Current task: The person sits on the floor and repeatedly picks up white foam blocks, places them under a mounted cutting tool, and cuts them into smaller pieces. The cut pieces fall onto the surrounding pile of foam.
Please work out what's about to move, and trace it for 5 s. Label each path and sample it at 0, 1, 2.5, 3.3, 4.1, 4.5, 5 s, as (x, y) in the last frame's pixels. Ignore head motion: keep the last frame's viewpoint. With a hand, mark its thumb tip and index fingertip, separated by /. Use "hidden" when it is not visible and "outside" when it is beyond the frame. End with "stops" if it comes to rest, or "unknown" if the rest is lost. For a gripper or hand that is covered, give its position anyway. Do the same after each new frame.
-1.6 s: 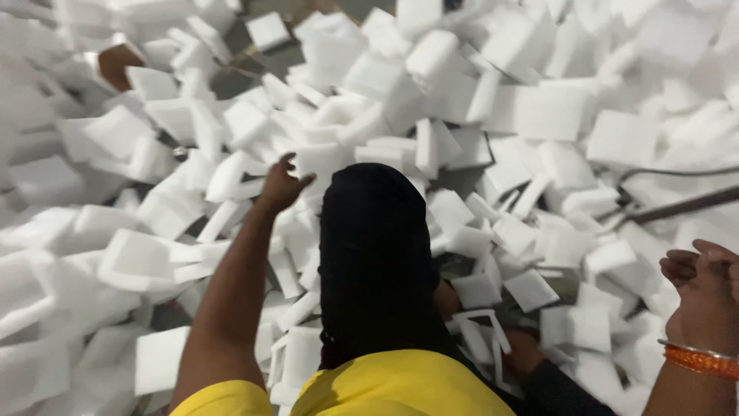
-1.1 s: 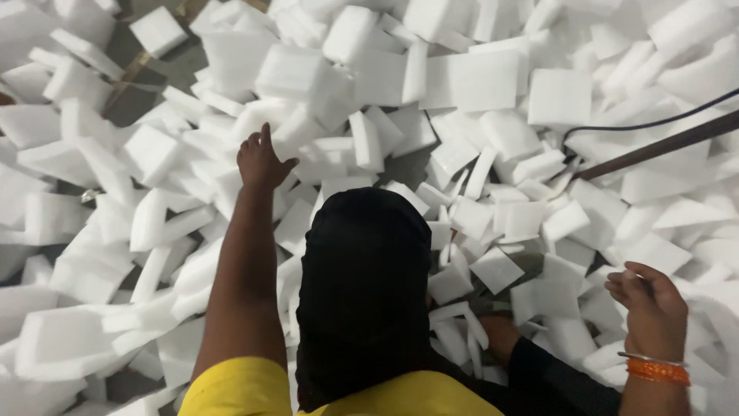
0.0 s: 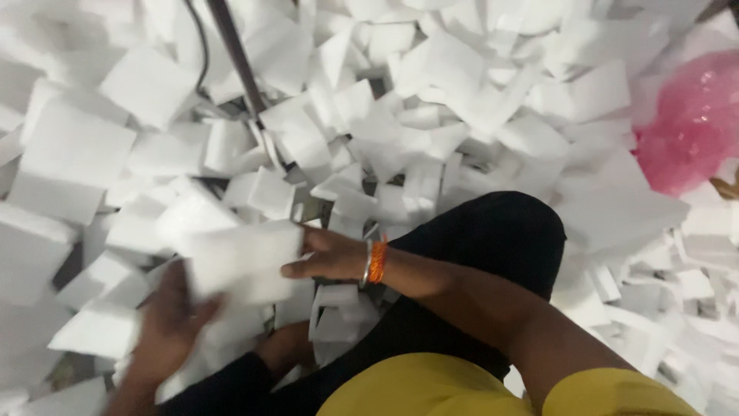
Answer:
flat white foam slab: (245, 261) (219, 249) (193, 245) hidden (224, 262) stops
L-shaped white foam piece: hidden hidden (271, 212) (228, 248) (105, 203) outside outside
left hand: (221, 296)/(190, 252) (226, 268)/(195, 259) (182, 264)/(163, 254) (141, 317)/(178, 239) (72, 241)/(30, 255) outside outside
right hand: (285, 269)/(271, 230) (398, 133)/(391, 96) (303, 209)/(292, 181) (265, 265)/(246, 250) (196, 209)/(196, 141) (42, 44)/outside outside

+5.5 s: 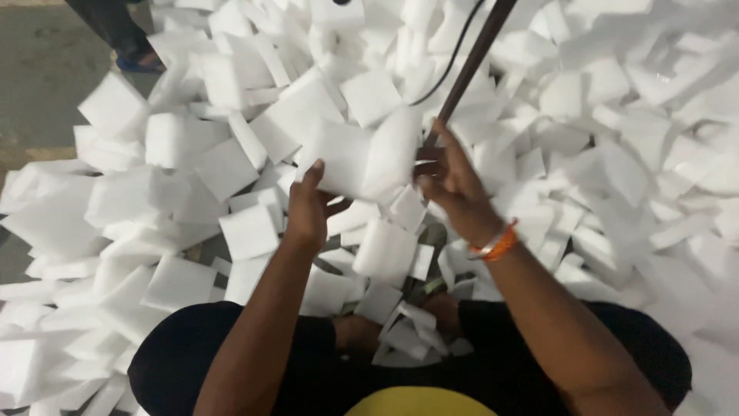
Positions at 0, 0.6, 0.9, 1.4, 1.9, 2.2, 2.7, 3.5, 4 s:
flat white foam slab: (385, 251) (385, 251) (370, 225) (355, 235) (322, 206) (340, 223) (339, 205) (324, 19) outside
L-shaped white foam piece: (364, 157) (477, 174) (430, 201) (406, 214) (432, 199) (395, 212) (395, 202) (380, 35) (380, 2)
left hand: (320, 164)/(334, 163) (375, 242)/(342, 217) (369, 223)/(350, 210) (340, 222)/(357, 195) (328, 209)/(304, 199) (335, 220)/(341, 196) (359, 215)/(334, 172) (311, 27)/(333, 30) outside
right hand: (418, 177)/(436, 119) (484, 193)/(491, 163) (440, 208)/(463, 173) (426, 221)/(442, 177) (440, 207)/(465, 166) (411, 218)/(428, 175) (414, 201)/(425, 161) (399, 24)/(390, 5) outside

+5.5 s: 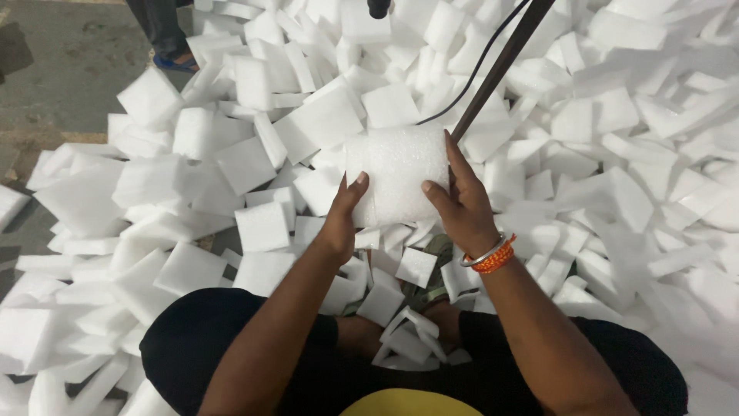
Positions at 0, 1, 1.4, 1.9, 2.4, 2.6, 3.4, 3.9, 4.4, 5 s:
flat white foam slab: (361, 179) (367, 60) (369, 14) (368, 80) (373, 166) (373, 175) (356, 74) (358, 39) (320, 162) hidden
L-shaped white foam piece: (410, 176) (413, 57) (415, 14) (413, 77) (423, 147) (421, 163) (407, 74) (414, 38) (374, 166) hidden
left hand: (365, 178)/(365, 164) (355, 54)/(358, 49) outside (354, 78)/(351, 53) (381, 199)/(355, 117) (372, 180)/(356, 134) (340, 37)/(373, 36) outside (337, 171)/(329, 169) unknown
right hand: (425, 185)/(445, 133) (432, 69)/(437, 32) (435, 3)/outside (428, 92)/(440, 47) (445, 142)/(431, 129) (461, 129)/(448, 119) (437, 40)/(427, 37) outside/(444, 2) (394, 143)/(398, 125) (446, 140)/(440, 152)

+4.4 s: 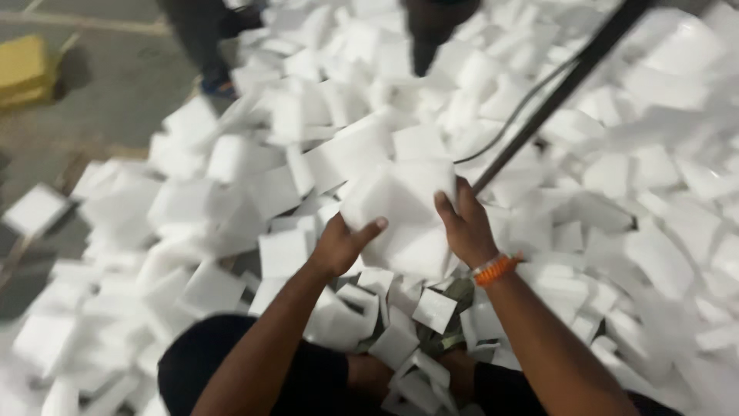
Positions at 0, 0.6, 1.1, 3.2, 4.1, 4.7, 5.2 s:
flat white foam slab: hidden hidden hidden (443, 299) (438, 275) (408, 258) (410, 234)
L-shaped white foam piece: hidden hidden hidden hidden (541, 229) (455, 260) (456, 232)
right hand: (438, 198)/(443, 178) (488, 194)/(481, 203) (526, 209)/(518, 207) (541, 286)/(541, 274) (558, 258)/(579, 227) (467, 276)/(492, 231) (476, 226)/(479, 201)

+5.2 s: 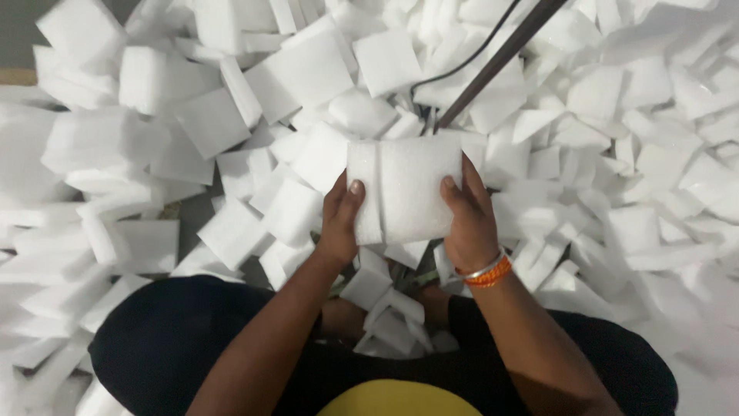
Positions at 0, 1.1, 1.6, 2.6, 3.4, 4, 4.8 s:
flat white foam slab: (365, 192) outside (369, 118) (371, 113) outside (380, 53) (360, 171)
L-shaped white foam piece: (420, 187) outside (418, 115) (422, 118) outside (430, 57) (414, 170)
left hand: (360, 181)/(367, 159) outside (357, 105)/(355, 71) (375, 128)/(353, 82) outside (364, 59)/(358, 19) (384, 192)/(362, 131)
right hand: (444, 180)/(445, 147) outside (434, 97)/(436, 65) (444, 123)/(455, 86) outside (445, 54)/(464, 20) (477, 142)/(459, 125)

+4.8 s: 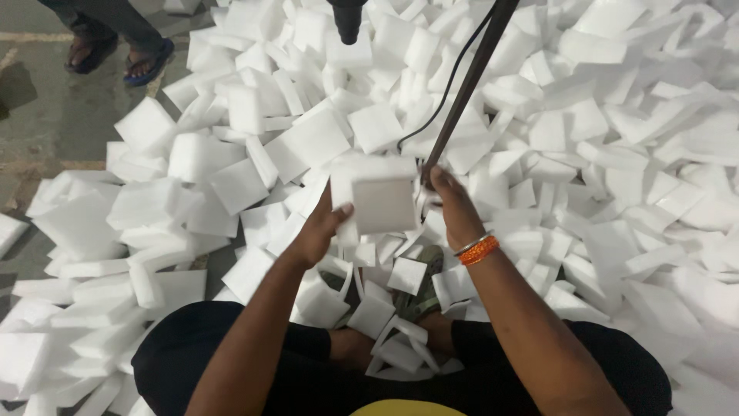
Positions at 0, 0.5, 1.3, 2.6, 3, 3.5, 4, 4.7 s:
flat white foam slab: (343, 201) (346, 147) (337, 94) hidden hidden hidden hidden hidden
L-shaped white foam piece: (385, 196) (386, 142) (380, 88) hidden hidden hidden hidden hidden
thick white foam block: (349, 216) (349, 216) (349, 216) (349, 216) (349, 216) (349, 216) (348, 203) (387, 239)
left hand: (356, 210)/(343, 172) (347, 153)/(331, 103) (321, 80)/(344, 71) outside (238, 249)/(221, 231) (354, 250)/(315, 208) (342, 225)/(328, 213) (432, 288)/(402, 243)
right hand: (430, 171)/(420, 162) (403, 122)/(394, 114) (401, 79)/(395, 59) (423, 179)/(420, 173) (454, 221)/(451, 214) (448, 285)/(452, 271) (442, 290)/(446, 272) (454, 299)/(453, 273)

